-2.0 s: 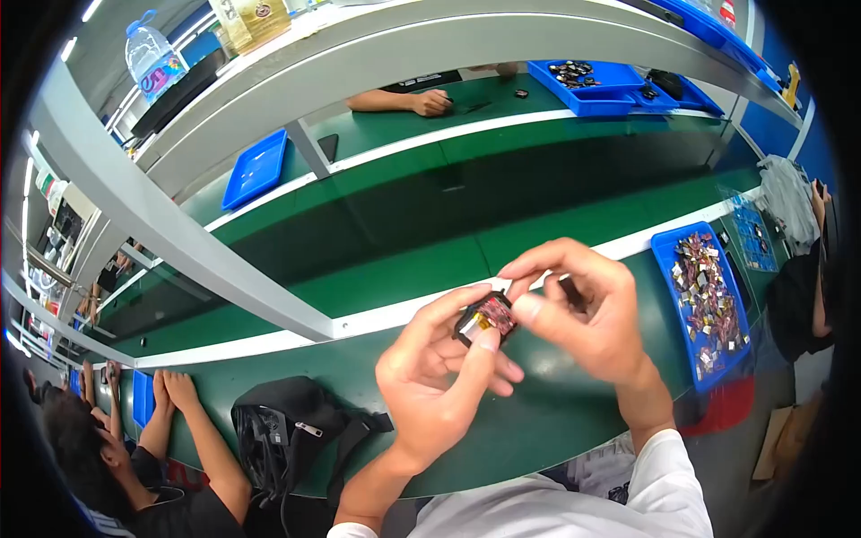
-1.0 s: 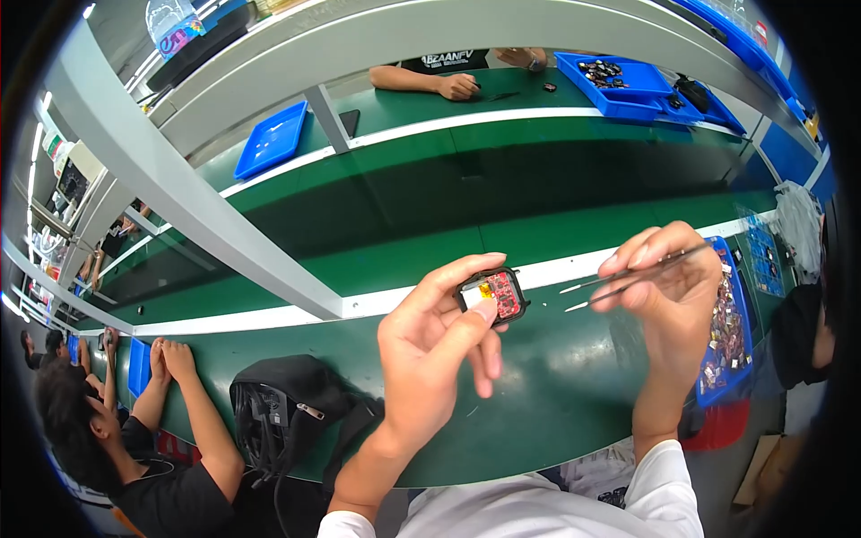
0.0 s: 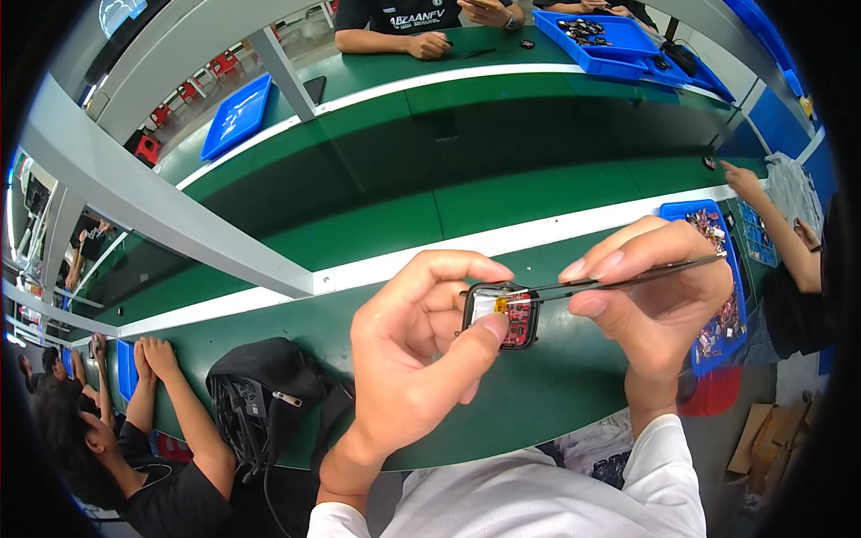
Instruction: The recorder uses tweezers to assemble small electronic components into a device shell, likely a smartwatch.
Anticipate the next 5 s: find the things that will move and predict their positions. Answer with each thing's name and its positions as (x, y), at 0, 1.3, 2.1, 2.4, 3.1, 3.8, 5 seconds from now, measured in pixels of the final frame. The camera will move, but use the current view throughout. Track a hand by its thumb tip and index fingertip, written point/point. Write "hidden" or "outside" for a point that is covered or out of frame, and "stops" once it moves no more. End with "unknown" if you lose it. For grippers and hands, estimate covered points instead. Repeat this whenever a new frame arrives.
black smartwatch case with red circuit board and battery: (502, 316) (500, 311) (504, 312) (506, 310) (494, 296) (488, 282) (508, 297)
black tweezers with white tips: (619, 280) (618, 274) (617, 276) (618, 272) (638, 271) (630, 286) (613, 268)
left hand: (495, 321)/(498, 272) (493, 318)/(497, 269) (495, 319)/(500, 269) (498, 319)/(500, 268) (489, 307)/(483, 256) (482, 292)/(471, 242) (495, 299)/(490, 255)
right hand: (563, 302)/(614, 267) (564, 297)/(614, 259) (564, 290)/(612, 269) (567, 286)/(614, 265) (593, 302)/(651, 255) (577, 303)/(623, 272) (573, 280)/(603, 257)

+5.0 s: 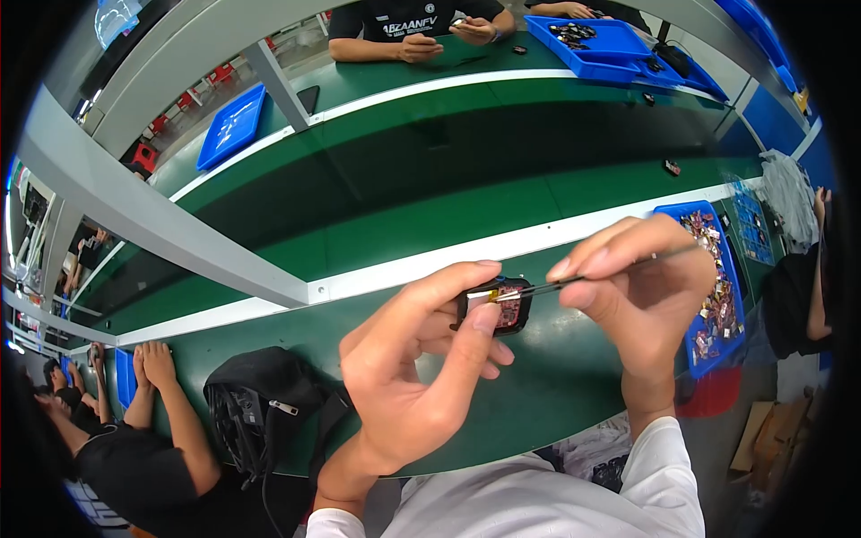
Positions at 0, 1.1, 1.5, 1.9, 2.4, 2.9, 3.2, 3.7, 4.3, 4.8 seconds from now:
black smartwatch case with red circuit board and battery: (495, 305) (515, 307) (500, 306) (503, 308) (499, 314) (496, 314) stops
black tweezers with white tips: (599, 274) (582, 236) (577, 241) (568, 237) (589, 250) (594, 255) (594, 261) (594, 280) (590, 322) (596, 323)
left hand: (482, 308)/(477, 263) (484, 314)/(472, 290) (474, 306)/(463, 284) (475, 304)/(468, 282) (470, 306)/(470, 274) (468, 302)/(470, 269) (471, 303)/(472, 270) (465, 301)/(461, 269) (466, 306)/(465, 270) (477, 312)/(469, 277)
right hand: (559, 288)/(589, 263) (573, 247)/(567, 223) (558, 251)/(563, 231) (560, 247)/(557, 221) (555, 264)/(572, 237) (562, 272)/(585, 233) (559, 279)/(584, 245) (556, 287)/(586, 273) (544, 329)/(594, 324) (548, 328)/(588, 320)

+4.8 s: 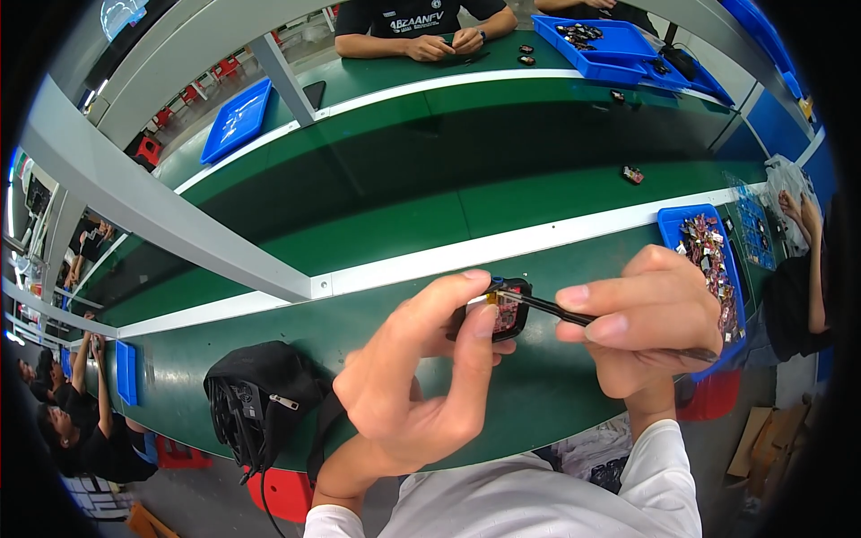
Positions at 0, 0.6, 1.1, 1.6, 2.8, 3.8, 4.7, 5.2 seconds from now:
black smartwatch case with red circuit board and battery: (498, 311) (489, 317) (498, 311) (504, 300) (492, 314) (506, 325) (498, 348) (504, 348)
black tweezers with white tips: (601, 325) (569, 375) (619, 273) (587, 266) (598, 294) (570, 249) (609, 365) (605, 369)
left hand: (483, 311)/(475, 276) (463, 316)/(452, 274) (466, 311)/(459, 275) (465, 309)/(472, 289) (466, 308)/(461, 277) (473, 322)/(487, 301) (466, 324)/(475, 301) (476, 321)/(485, 299)
right hand: (553, 328)/(594, 322) (551, 369)/(586, 390) (599, 288)/(626, 248) (579, 266)/(576, 243) (556, 314)/(593, 287) (563, 260)/(556, 239) (566, 361)/(604, 363) (569, 366)/(586, 366)

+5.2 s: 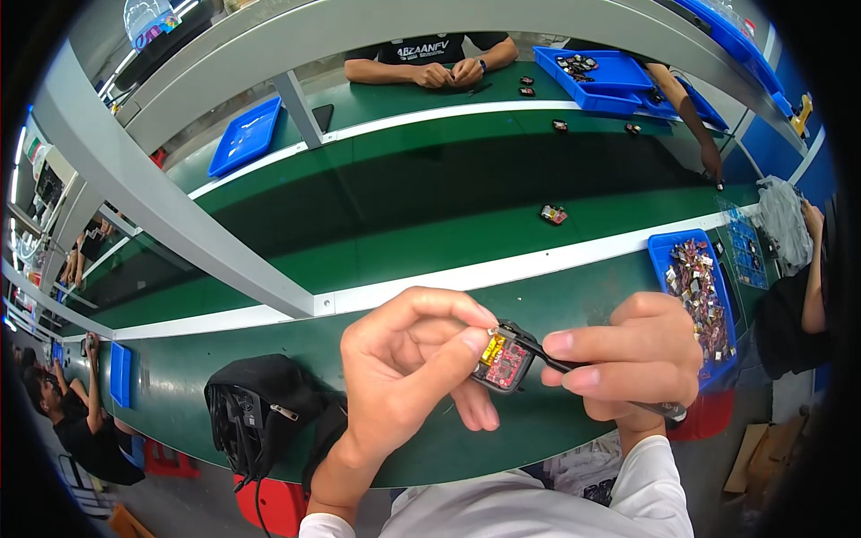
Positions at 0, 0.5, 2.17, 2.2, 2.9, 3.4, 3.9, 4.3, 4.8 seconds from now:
black smartwatch case with red circuit board and battery: (499, 358) (496, 344) (485, 329) (486, 330) (480, 325) (482, 326) (483, 326) (481, 336) (485, 351)
black tweezers with white tips: (589, 375) (593, 351) (580, 308) (581, 306) (580, 305) (579, 306) (579, 313) (574, 341) (576, 360)
left hand: (474, 334)/(482, 315) (469, 333)/(466, 301) (454, 321)/(465, 280) (455, 320)/(465, 281) (453, 322)/(458, 278) (460, 325)/(458, 277) (456, 322)/(461, 279) (453, 332)/(456, 298) (454, 338)/(457, 315)
right hand: (558, 375)/(571, 371) (548, 355)/(586, 350) (535, 320)/(568, 303) (535, 320)/(568, 300) (537, 316)/(569, 301) (536, 317)/(569, 300) (536, 323)/(574, 308) (531, 340)/(564, 334) (538, 360)/(562, 363)

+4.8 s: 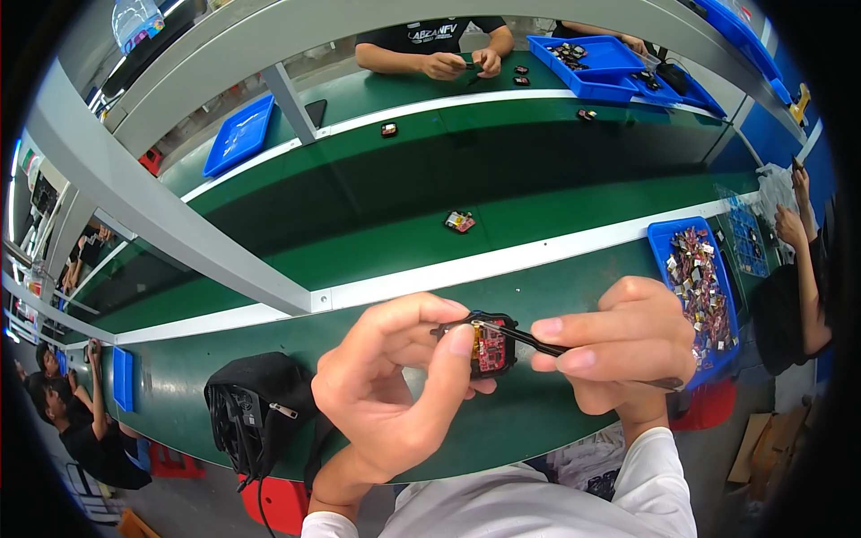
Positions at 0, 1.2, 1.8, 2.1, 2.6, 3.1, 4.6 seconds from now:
black smartwatch case with red circuit board and battery: (480, 346) (476, 349) (483, 347) (478, 343) (479, 333) stops
black tweezers with white tips: (576, 355) (580, 359) (588, 334) (584, 315) (582, 309) stops
left hand: (448, 333)/(451, 308) (447, 330)/(448, 308) (455, 325)/(461, 304) (448, 320)/(459, 300) (447, 310)/(460, 290) stops
right hand: (536, 355)/(561, 358) (532, 361)/(564, 365) (537, 342)/(567, 336) (539, 329)/(569, 311) (535, 322)/(564, 303) stops

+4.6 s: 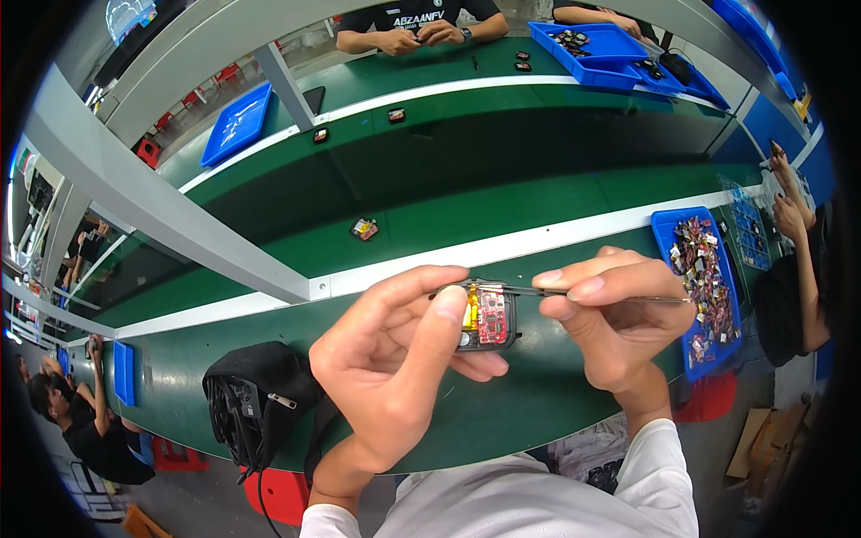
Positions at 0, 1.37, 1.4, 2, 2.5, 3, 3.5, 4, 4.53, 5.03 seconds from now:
black tweezers with white tips: (585, 293) (581, 321) (581, 323) (578, 322) (578, 311) (581, 312) (580, 308) (578, 316) (581, 301) (581, 319)
left hand: (442, 292)/(459, 270) (451, 299)/(455, 284) (448, 297)/(453, 284) (450, 299)/(454, 284) (448, 294)/(453, 284) (442, 293)/(447, 283) (444, 294)/(449, 284) (450, 296)/(458, 282) stops
right hand: (538, 309)/(572, 294) (527, 328)/(565, 318) (528, 330)/(569, 317) (526, 330)/(566, 319) (527, 315)/(553, 308) (531, 320)/(563, 306) (530, 316)/(562, 304) (532, 318)/(556, 310) (529, 318)/(560, 297) (526, 324)/(562, 315)

